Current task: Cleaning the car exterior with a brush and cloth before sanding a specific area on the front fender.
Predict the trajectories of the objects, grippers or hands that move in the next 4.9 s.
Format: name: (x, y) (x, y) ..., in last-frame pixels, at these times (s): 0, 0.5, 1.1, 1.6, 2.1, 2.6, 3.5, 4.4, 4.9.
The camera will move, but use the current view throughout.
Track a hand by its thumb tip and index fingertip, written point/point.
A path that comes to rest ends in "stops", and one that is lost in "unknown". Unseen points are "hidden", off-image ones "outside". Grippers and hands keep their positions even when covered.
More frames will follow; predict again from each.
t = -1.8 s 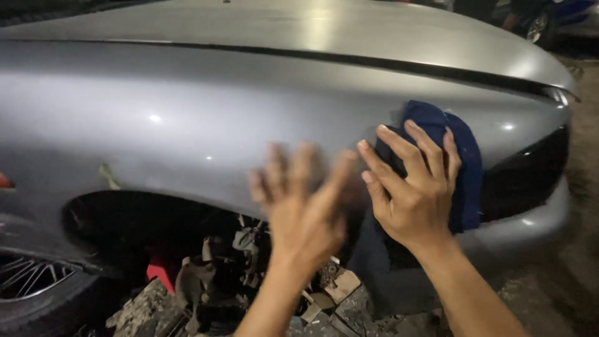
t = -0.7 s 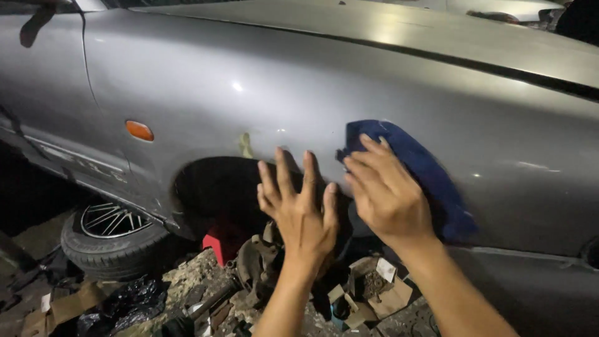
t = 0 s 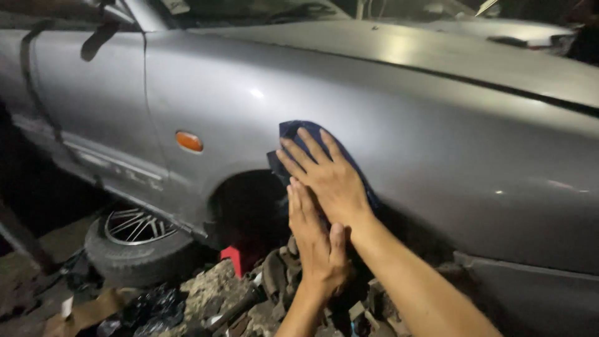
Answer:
dark blue cloth: (314, 154) (480, 153) outside outside outside outside outside (517, 284) (491, 275)
left hand: (339, 226)/(302, 185) (547, 192)/(527, 141) outside outside outside outside outside (480, 279)/(465, 237) (509, 320)/(497, 269)
right hand: (303, 176)/(281, 150) (514, 138)/(524, 107) outside outside outside outside outside (501, 293)/(492, 290) (488, 291)/(487, 296)

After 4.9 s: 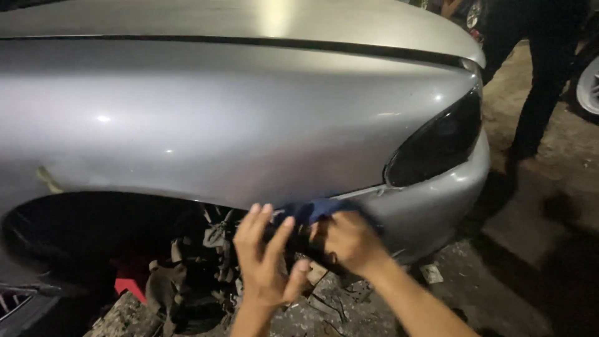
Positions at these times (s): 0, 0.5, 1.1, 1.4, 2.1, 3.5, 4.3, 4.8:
dark blue cloth: (318, 217) (315, 207) (380, 212) (411, 200) (346, 208) (126, 248) (86, 259) (67, 234)
maroon sandpaper piece with white backing: hidden hidden hidden outside (386, 168) (97, 179) (102, 183) (72, 177)
left hand: (302, 264)/(287, 221) (348, 280)/(338, 228) (366, 206)/(370, 202) (402, 197)/(408, 190) (314, 219)/(331, 208) (78, 223)/(107, 185) (53, 238)/(101, 202) (124, 225)/(71, 174)
right hand: (317, 233)/(319, 237) (333, 219)/(333, 206) (449, 190)/(447, 176) outside (390, 183)/(400, 179) (109, 190)/(123, 181) (123, 185)/(102, 180) (80, 180)/(76, 183)

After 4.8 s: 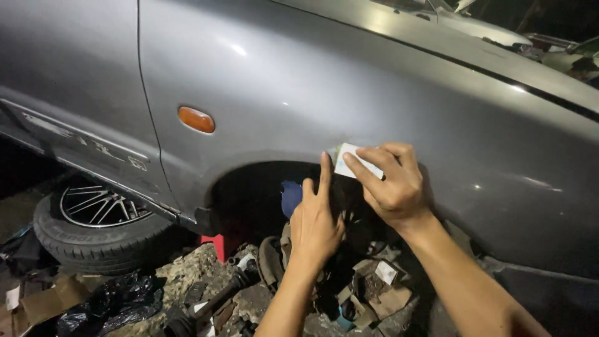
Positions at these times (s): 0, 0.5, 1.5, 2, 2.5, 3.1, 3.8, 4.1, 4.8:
dark blue cloth: (294, 200) (287, 202) (287, 206) (287, 205) (279, 188) (282, 160) (291, 156) (282, 155) (280, 157)
maroon sandpaper piece with white backing: (358, 163) (348, 164) (342, 157) (348, 152) (394, 146) (368, 153) (392, 139) (357, 149) (379, 147)
left hand: (339, 212)/(322, 152) (331, 213)/(322, 153) (337, 213)/(322, 153) (338, 214)/(322, 152) (288, 190)/(259, 169) (311, 178)/(311, 146) (323, 179)/(324, 140) (307, 176)/(306, 138) (309, 174)/(309, 142)
right hand: (355, 167)/(345, 166) (355, 169)/(341, 165) (356, 157)/(338, 152) (353, 156)/(346, 156) (371, 154)/(386, 141) (366, 147)/(374, 139) (390, 140)/(403, 134) (356, 161)/(360, 132) (381, 153)/(400, 112)

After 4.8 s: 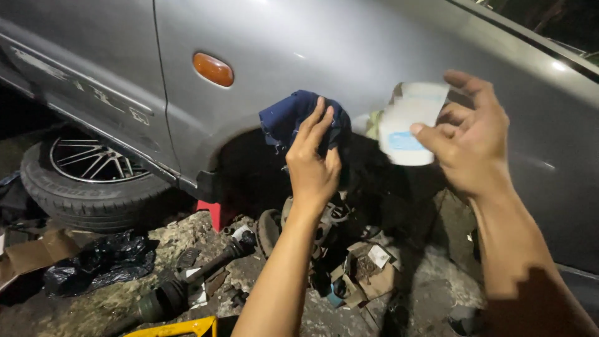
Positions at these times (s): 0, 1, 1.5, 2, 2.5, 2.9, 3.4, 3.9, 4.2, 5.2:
dark blue cloth: (299, 124) (293, 124) (295, 123) (294, 123) (296, 123) (293, 127) (293, 132) (303, 111) (419, 146) (286, 103)
maroon sandpaper piece with white backing: (412, 124) (390, 129) (381, 134) (371, 134) (373, 140) (372, 124) (373, 125) (518, 149) (532, 148) (384, 134)
left hand: (328, 146)/(334, 110) (328, 140)/(331, 109) (327, 142)/(331, 110) (322, 149)/(328, 108) (323, 150)/(328, 108) (325, 149)/(329, 113) (322, 156)/(329, 121) (331, 149)/(354, 100) (430, 184)/(441, 179) (316, 141)/(325, 86)
right hand: (414, 131)/(442, 87) (399, 123)/(403, 115) (393, 114)/(404, 121) (382, 108)/(396, 113) (379, 114)/(391, 116) (379, 124)/(390, 129) (383, 125)/(391, 130) (523, 146)/(559, 143) (532, 178)/(534, 123) (378, 152)/(369, 131)

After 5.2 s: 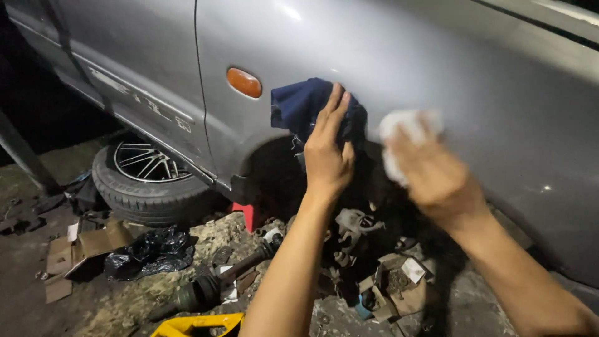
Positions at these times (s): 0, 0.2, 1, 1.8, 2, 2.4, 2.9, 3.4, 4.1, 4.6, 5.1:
dark blue cloth: (311, 112) (313, 112) (313, 113) (332, 120) (311, 119) (309, 117) (309, 124) (310, 125) (310, 126) (349, 129) (307, 119)
maroon sandpaper piece with white backing: (408, 142) (407, 144) (421, 135) (501, 130) (455, 134) (437, 129) (445, 139) (422, 140) (426, 134) (529, 124) (407, 141)
left hand: (341, 148)/(349, 95) (342, 148)/(351, 95) (340, 146)/(349, 98) (365, 157)/(367, 147) (340, 138)/(347, 96) (342, 138)/(347, 99) (342, 147)/(345, 101) (342, 144)/(346, 101) (341, 146)/(346, 101) (380, 164)/(403, 129) (336, 146)/(344, 98)
right hand: (402, 161)/(392, 140) (406, 164)/(389, 142) (425, 151)/(400, 131) (488, 145)/(493, 113) (441, 163)/(429, 131) (431, 160)/(406, 128) (430, 160)/(406, 138) (430, 161)/(400, 136) (430, 149)/(405, 128) (505, 154)/(503, 117) (418, 157)/(389, 141)

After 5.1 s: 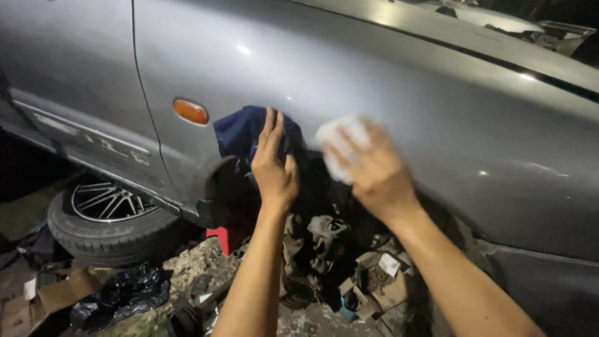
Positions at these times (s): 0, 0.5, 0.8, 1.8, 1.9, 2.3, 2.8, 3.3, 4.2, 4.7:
dark blue cloth: (253, 137) (252, 136) (254, 135) (364, 155) (345, 157) (382, 162) (316, 152) (405, 181) (526, 176) (578, 164)
maroon sandpaper piece with white backing: (342, 146) (357, 133) (336, 144) (420, 154) (423, 157) (457, 174) (511, 222) outside outside outside
left hand: (284, 157)/(283, 114) (287, 155)/(283, 114) (286, 153)/(283, 113) (375, 178)/(398, 166) (353, 172)/(371, 157) (399, 193)/(417, 172) (359, 183)/(372, 156) (428, 216)/(478, 209) (550, 237)/outside (591, 222)/outside
right hand: (353, 159)/(326, 147) (353, 150)/(327, 137) (343, 154)/(322, 142) (409, 167)/(408, 147) (413, 170)/(411, 151) (447, 190)/(455, 164) (492, 242)/(509, 209) (598, 298)/outside outside outside

